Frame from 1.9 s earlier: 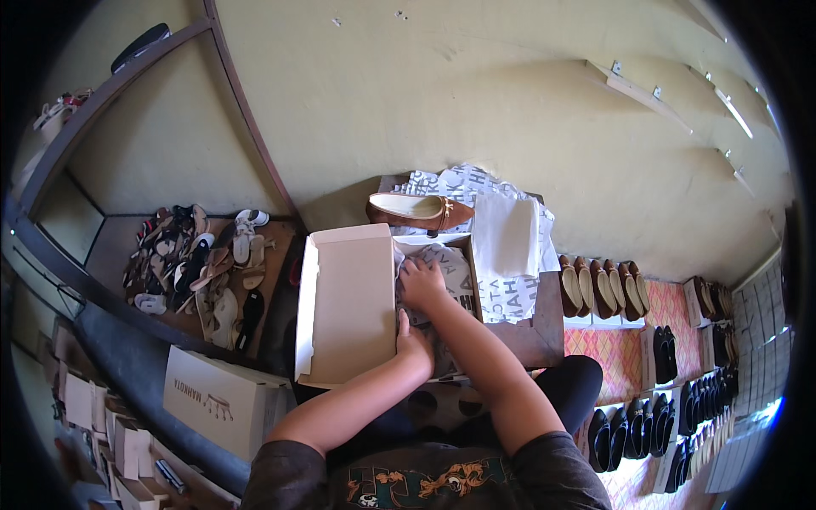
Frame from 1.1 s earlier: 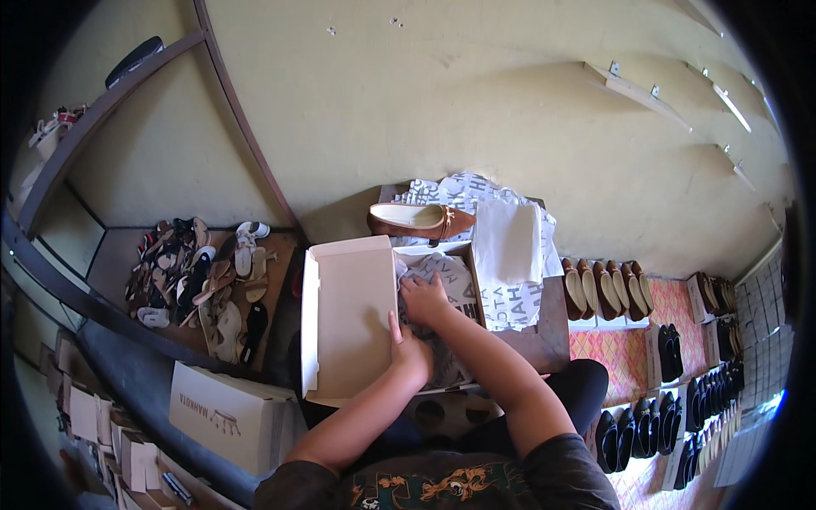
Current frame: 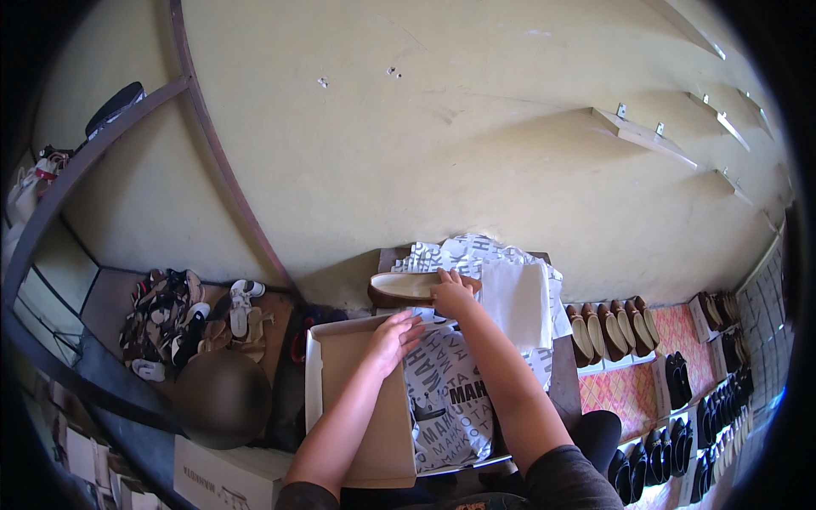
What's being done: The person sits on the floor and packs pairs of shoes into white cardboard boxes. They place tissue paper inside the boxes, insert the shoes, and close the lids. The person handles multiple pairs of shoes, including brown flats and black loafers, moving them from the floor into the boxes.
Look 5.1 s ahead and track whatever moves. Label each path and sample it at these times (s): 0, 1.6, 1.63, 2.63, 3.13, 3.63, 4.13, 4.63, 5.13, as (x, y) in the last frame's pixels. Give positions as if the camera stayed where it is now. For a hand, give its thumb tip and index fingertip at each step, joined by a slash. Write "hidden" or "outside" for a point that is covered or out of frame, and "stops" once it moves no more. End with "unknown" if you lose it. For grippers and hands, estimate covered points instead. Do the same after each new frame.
brown flat shoe with bow: (422, 289) (433, 395) (433, 396) (422, 387) (424, 384) (425, 393) stops
left hand: (409, 319)/(412, 311) (467, 486)/(436, 446) (467, 485)/(436, 446) (455, 475)/(434, 466) (455, 476)/(431, 467) (454, 474)/(431, 469) (444, 479)/(434, 473) (445, 478)/(434, 473) (450, 475)/(436, 463)
right hand: (431, 305)/(432, 294) (449, 441)/(430, 426) (448, 442)/(429, 426) (425, 428)/(416, 411) (424, 423)/(421, 414) (435, 433)/(434, 397) (436, 439)/(441, 406) (435, 441)/(437, 411) (425, 407)/(422, 385)

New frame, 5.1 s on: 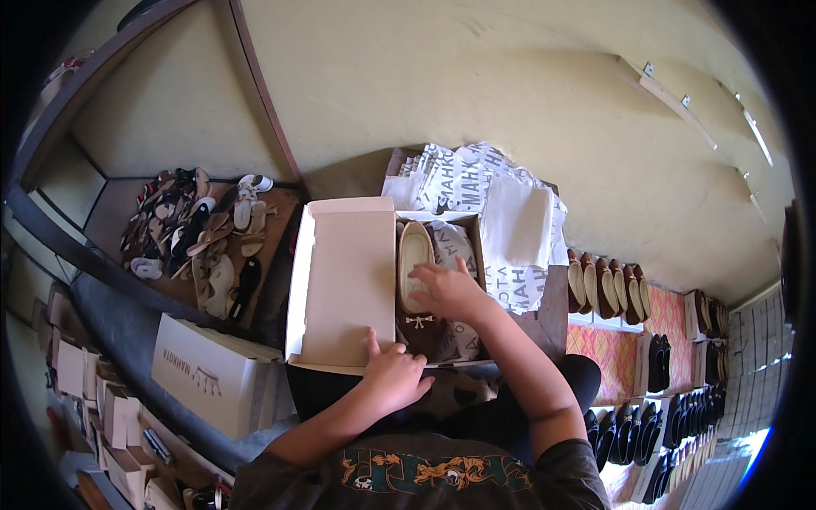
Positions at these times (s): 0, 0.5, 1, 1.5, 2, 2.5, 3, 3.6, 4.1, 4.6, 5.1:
white MAHKOTA shoe box: (411, 288) (411, 288) (411, 288) (412, 292) (458, 285) (454, 285) (446, 285) (442, 290) (407, 295) (217, 385) (170, 398)
left hand: (427, 381)/(415, 365) (441, 378)/(427, 353) (428, 356)/(417, 329) (322, 308)/(302, 279) (452, 326)/(460, 284) (488, 346)/(487, 316) (483, 350)/(485, 321) (413, 319)/(407, 301) (378, 352)/(356, 316) (274, 452)/(247, 425) (191, 435)/(190, 423)
right hand: (415, 301)/(415, 279) (419, 300)/(413, 272) (414, 291)/(410, 266) (474, 304)/(467, 284) (510, 288)/(485, 273) (489, 297)/(483, 279) (487, 293)/(480, 282) (484, 299)/(478, 283) (467, 309)/(462, 277) (272, 358)/(250, 315) (235, 398)/(209, 358)

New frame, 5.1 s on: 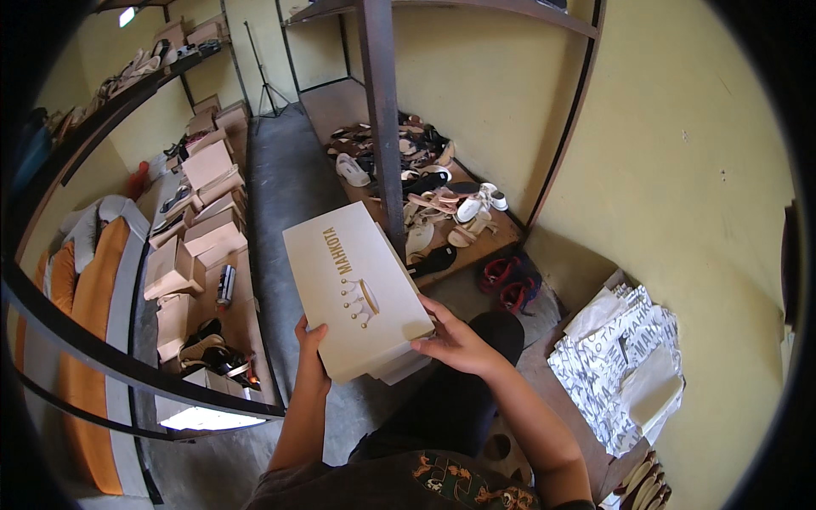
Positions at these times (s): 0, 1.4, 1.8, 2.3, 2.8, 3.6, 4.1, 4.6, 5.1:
white MAHKOTA shoe box: (356, 289) (381, 271) stops
white MAHKOTA shoe box: (629, 487) (629, 487) (629, 487) (629, 487) (617, 466) (614, 461) (618, 460) (627, 476) (688, 486)
pair of brown flats with bows: (631, 484) (631, 484) (631, 484) (631, 484) (631, 484) (637, 466) (639, 466) (648, 480) (711, 488)
left hand: (323, 326)/(318, 313) (539, 412)/(568, 390) (602, 465)/(617, 468) (634, 476)/(635, 481) (625, 461)/(615, 452) (615, 447)/(604, 448) (617, 445)/(608, 443) (634, 457)/(627, 440) (695, 461)/(694, 449)
right hand: (415, 342)/(417, 296) (582, 390)/(607, 356) (644, 491)/(660, 479) outside/(635, 508) (596, 492)/(592, 500) (595, 488)/(592, 489) (596, 488)/(594, 489) (594, 509)/(595, 507) outside

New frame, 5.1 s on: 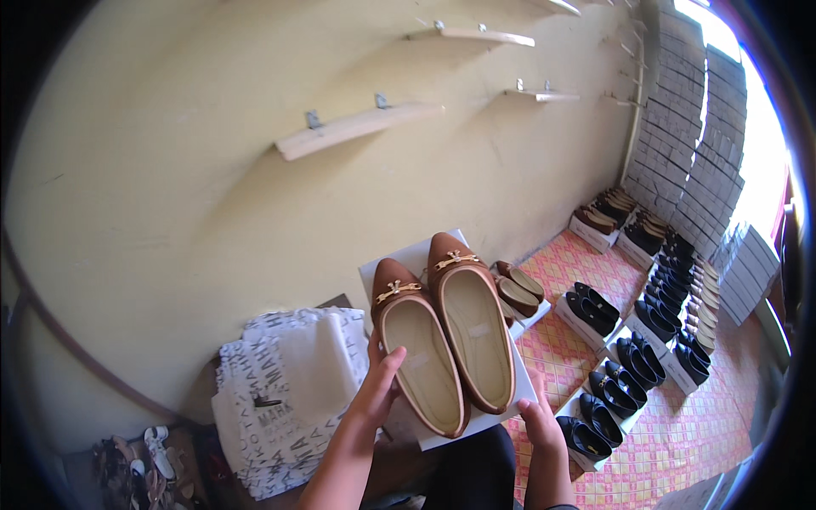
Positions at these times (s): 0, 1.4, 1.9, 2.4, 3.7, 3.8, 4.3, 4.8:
white MAHKOTA shoe box: (445, 342) (289, 469) (281, 473) (281, 473) (297, 463) stops
pair of brown flats with bows: (444, 334) (265, 469) (266, 469) (271, 468) (264, 456) (247, 440) (202, 366) (240, 374)
left hand: (397, 349)/(395, 327) (254, 460)/(260, 443) (254, 461)/(258, 449) (253, 461)/(256, 449) (268, 445)/(260, 446) (249, 433)/(242, 434) (201, 369)/(199, 367) (244, 373)/(238, 371)
right hand: (519, 403)/(514, 375) (308, 480)/(304, 459) (307, 480)/(303, 462) (313, 479)/(301, 455) (332, 459)/(330, 432) (331, 461)/(330, 433) (331, 466)/(330, 437) (331, 472)/(334, 441)

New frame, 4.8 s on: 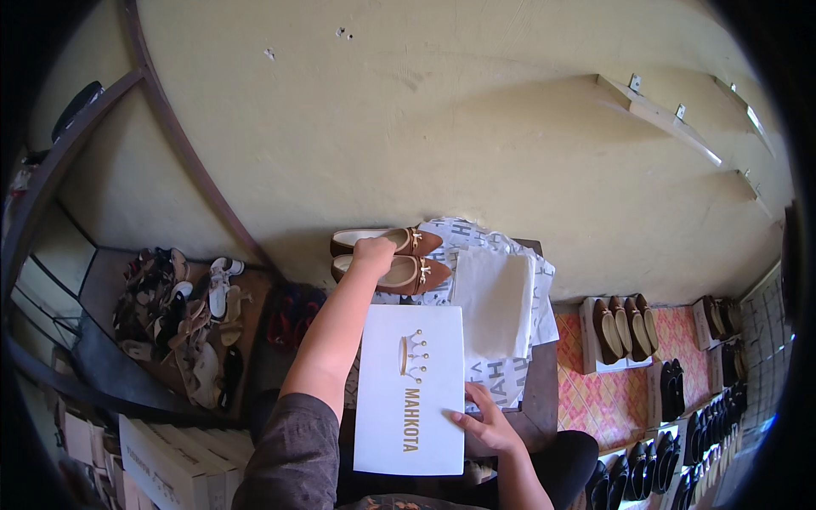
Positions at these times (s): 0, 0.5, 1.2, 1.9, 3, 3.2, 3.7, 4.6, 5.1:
white MAHKOTA shoe box: (411, 388) (411, 383) (410, 369) (409, 375) (388, 373) (387, 371) (368, 375) (358, 376) (348, 380)
left hand: (391, 259)/(385, 253) (420, 314)/(403, 297) (354, 293)/(339, 293) (311, 429)/(319, 424) (406, 484)/(397, 453) (408, 471)/(398, 443) (320, 468)/(283, 429) (278, 457)/(250, 406) (494, 399)/(499, 355)
right hand: (454, 416)/(464, 382) (458, 413)/(466, 406) (460, 462)/(471, 402) (521, 390)/(506, 373) (446, 404)/(436, 390) (446, 410)/(436, 387) (424, 424)/(430, 386) (471, 394)/(485, 356) (511, 356)/(522, 340)

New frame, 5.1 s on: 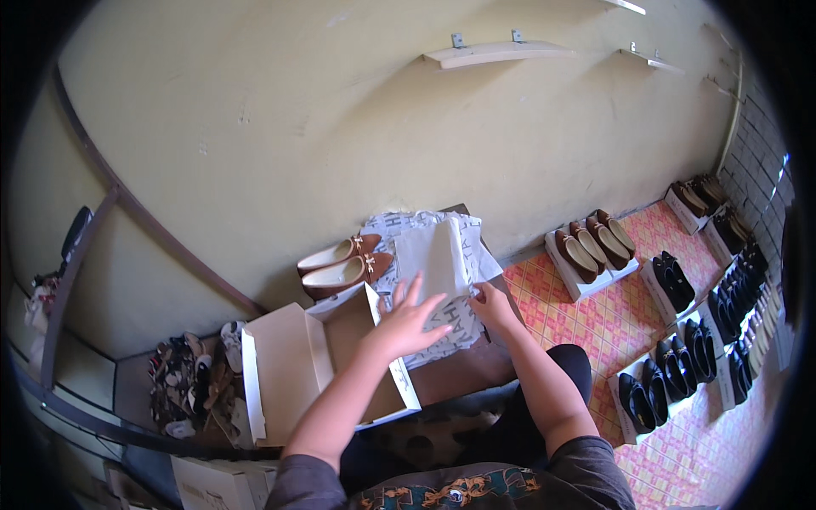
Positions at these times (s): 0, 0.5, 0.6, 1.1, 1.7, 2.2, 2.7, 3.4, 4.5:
printed tissue paper sheet: (446, 329) (440, 310) (441, 310) (443, 303) (447, 286) (478, 265) (518, 251) (502, 244) (430, 328)
left hand: (447, 334)/(440, 299) (462, 300)/(463, 286) (458, 301)/(461, 288) (446, 298)/(447, 284) (436, 291)/(436, 276) (443, 295)/(445, 277) (445, 287)/(449, 276) (450, 291)/(472, 266) (349, 356)/(340, 351)
right hand: (469, 303)/(476, 287) (468, 305)/(472, 301) (469, 304)/(472, 300) (465, 294)/(469, 298) (472, 286)/(476, 290) (535, 248)/(532, 254) (595, 237)/(589, 240) (499, 321)/(503, 314) (504, 306)/(497, 291)

